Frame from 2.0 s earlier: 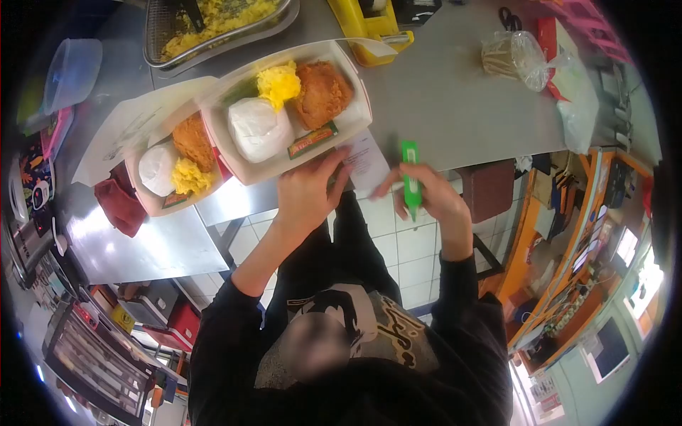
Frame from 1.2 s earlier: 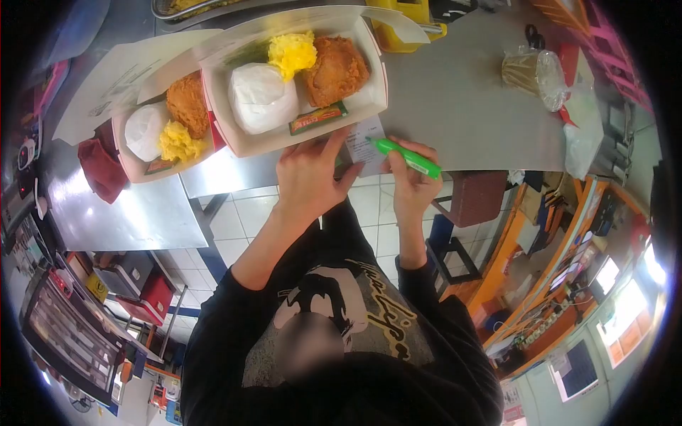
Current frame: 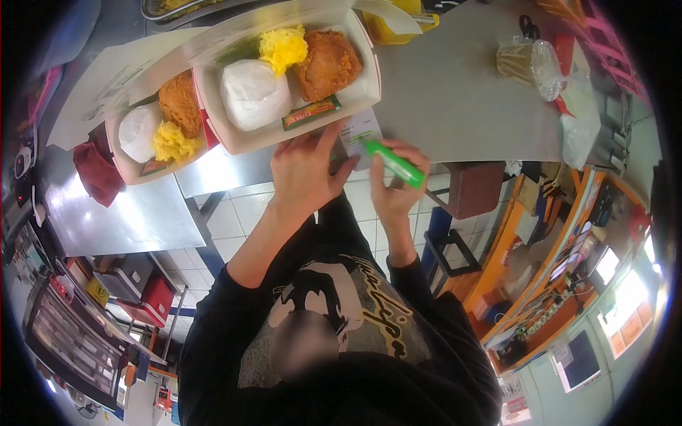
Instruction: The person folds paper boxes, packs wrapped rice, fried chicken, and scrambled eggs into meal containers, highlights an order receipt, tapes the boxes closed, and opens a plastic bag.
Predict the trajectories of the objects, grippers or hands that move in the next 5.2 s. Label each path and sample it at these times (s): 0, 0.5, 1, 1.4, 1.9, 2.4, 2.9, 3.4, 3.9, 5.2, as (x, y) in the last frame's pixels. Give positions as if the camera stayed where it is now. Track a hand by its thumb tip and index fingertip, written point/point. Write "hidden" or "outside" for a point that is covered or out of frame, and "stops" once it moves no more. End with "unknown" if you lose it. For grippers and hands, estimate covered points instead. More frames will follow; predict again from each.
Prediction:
green highlighter: (393, 163) (395, 165) (382, 175) (382, 179) (398, 177) (399, 180) (380, 179) (388, 151) (465, 27) (465, 27)
white order receipt: (360, 135) (361, 135) (362, 134) (362, 136) (361, 137) (361, 138) (350, 156) stops
paper meal box: (287, 77) (287, 77) (287, 77) (287, 77) (287, 77) (287, 77) (287, 77) (287, 77) (287, 77) (331, 114)
left hand: (352, 159)/(349, 110) (352, 161)/(349, 111) (350, 164)/(349, 111) (350, 164)/(348, 110) (351, 164)/(348, 111) (351, 166)/(346, 112) (334, 196)/(334, 177) (335, 201)/(346, 193) (139, 116)/(72, 126) (240, 154)/(244, 99)
right hand: (369, 159)/(391, 151) (372, 161)/(396, 153) (365, 169)/(387, 163) (366, 172)/(388, 166) (373, 171)/(396, 165) (381, 173)/(402, 170) (360, 210)/(413, 187) (374, 226)/(425, 193) (509, 82)/(567, 78) (414, 139)/(404, 95)

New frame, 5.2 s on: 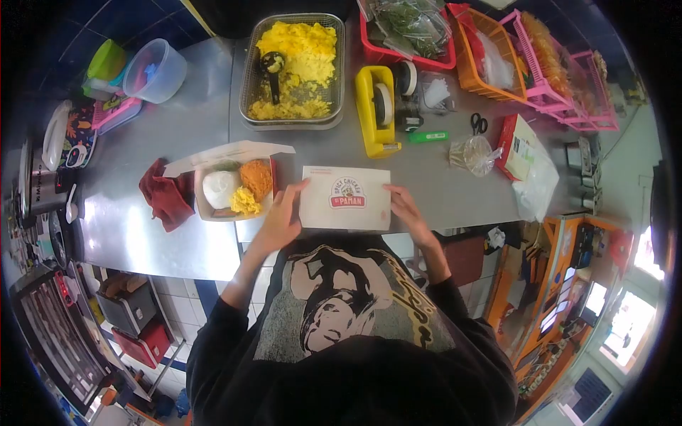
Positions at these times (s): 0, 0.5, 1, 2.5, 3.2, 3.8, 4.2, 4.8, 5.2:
paper meal box: (345, 198) (346, 198) (344, 198) (348, 190) (365, 192) stops
left hand: (298, 212)/(306, 184) (335, 215)/(333, 173) (318, 233)/(346, 192) (341, 224)/(361, 210) (186, 172)/(188, 168) (191, 206)/(189, 184) (206, 197)/(191, 170) (208, 197)/(187, 167) (204, 225)/(210, 178)
right hand: (389, 211)/(384, 187) (373, 222)/(361, 182) (372, 232)/(354, 211) (368, 218)/(374, 198) (244, 159)/(248, 155) (260, 207)/(253, 180) (244, 208)/(231, 177) (255, 227)/(222, 193) (259, 222)/(229, 194)

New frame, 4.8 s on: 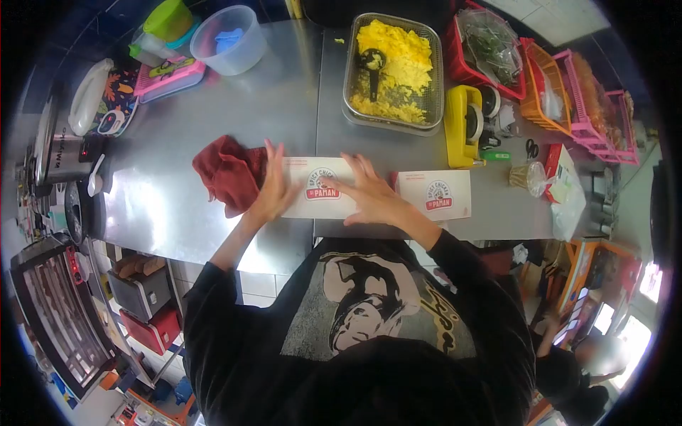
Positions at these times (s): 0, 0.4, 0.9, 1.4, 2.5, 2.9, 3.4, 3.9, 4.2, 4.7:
white order receipt: (437, 229) (437, 229) (437, 229) (437, 229) (441, 231) (503, 261) (455, 203) (466, 198) stops
paper meal box: (320, 187) (322, 183) (337, 180) (425, 190) (459, 194) (460, 200) stops
left hand: (301, 182)/(279, 145) (290, 212)/(311, 162) (324, 210)/(326, 169) (410, 226)/(410, 177) (447, 222)/(467, 195) (449, 225)/(470, 185) (450, 224)/(459, 206) (460, 217)/(470, 182) stops
right hand: (350, 220)/(323, 180) (355, 215)/(329, 182) (380, 192)/(370, 172) (488, 168)/(481, 167) (459, 235)/(469, 232) (510, 262)/(517, 257) (465, 227)/(469, 222) (487, 152)/(479, 152) (482, 171)/(477, 173) (474, 207)/(478, 193)

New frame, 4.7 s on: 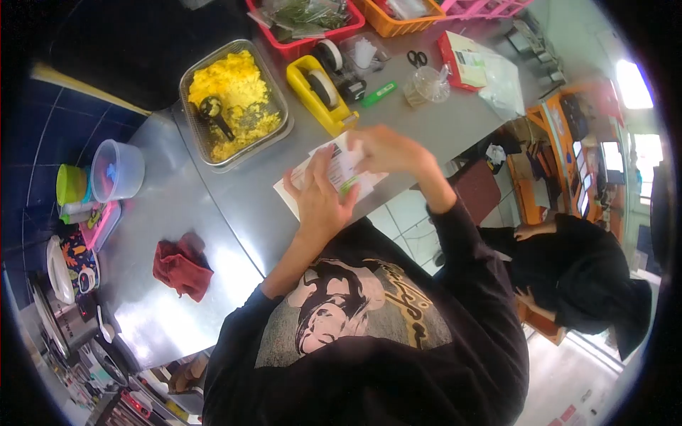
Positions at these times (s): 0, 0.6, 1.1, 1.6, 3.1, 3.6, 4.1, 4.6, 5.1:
white order receipt: (343, 167) (396, 134) (494, 111) (494, 111) hidden hidden hidden hidden hidden
paper meal box: (330, 177) (385, 156) (485, 113) (485, 113) hidden hidden hidden hidden hidden
clear plastic bag: (503, 87) (503, 87) (496, 79) (514, 76) (508, 77) (557, 79) (553, 104) (567, 141) (549, 136)
left hand: (353, 186)/(328, 151) (412, 162)/(412, 130) (574, 160)/(571, 156) (570, 141)/(570, 139) (507, 104)/(509, 96) (512, 103)/(515, 92) (565, 82)/(561, 88) (547, 112)/(546, 115) (542, 122)/(536, 117)
right hand: (358, 168)/(355, 151) (513, 102)/(512, 100) (499, 93)/(498, 88) (519, 83)/(521, 78) (507, 98)/(507, 96) (557, 57)/(556, 58) (586, 115)/(582, 116) (591, 160)/(588, 158) (560, 154)/(557, 149)

